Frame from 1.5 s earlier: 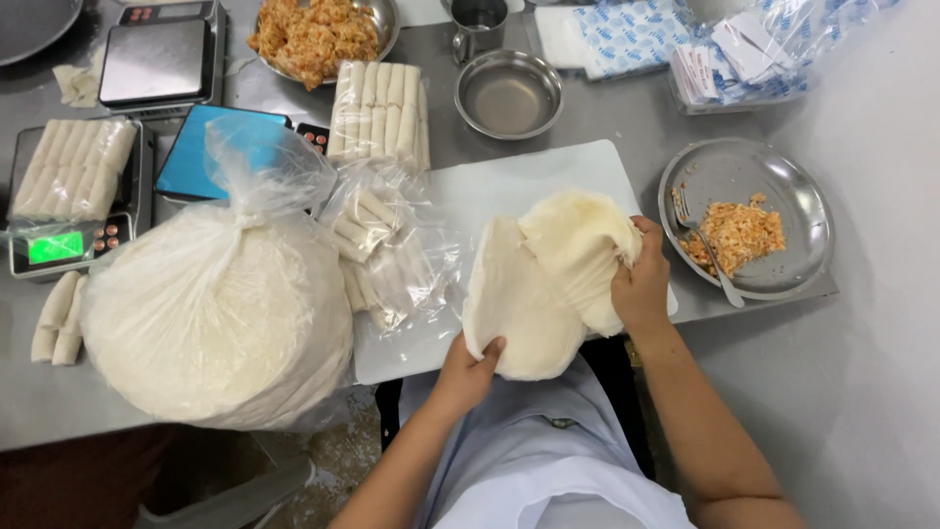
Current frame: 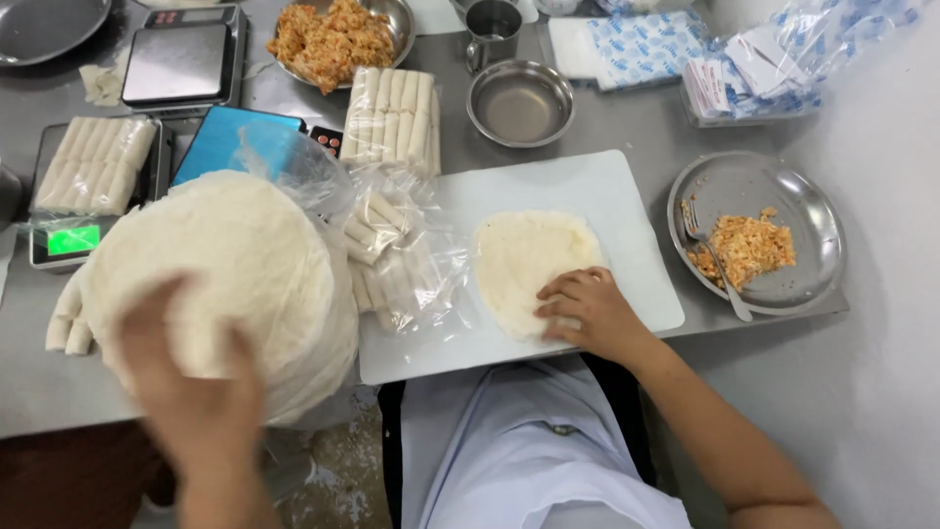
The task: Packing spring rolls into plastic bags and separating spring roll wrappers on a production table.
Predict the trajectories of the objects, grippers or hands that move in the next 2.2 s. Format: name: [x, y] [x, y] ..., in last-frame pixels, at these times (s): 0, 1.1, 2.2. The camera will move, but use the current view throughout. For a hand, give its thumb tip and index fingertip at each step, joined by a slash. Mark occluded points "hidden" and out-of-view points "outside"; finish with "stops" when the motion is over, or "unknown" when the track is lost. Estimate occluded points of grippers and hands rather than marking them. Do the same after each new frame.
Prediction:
thin round spring roll wrapper: [536, 270] [533, 324] [537, 353]
left hand: [233, 330]/[201, 289] [502, 345]/[503, 307] [501, 311]/[500, 324]
right hand: [546, 338]/[541, 312] [523, 306]/[540, 314] [567, 309]/[579, 303]

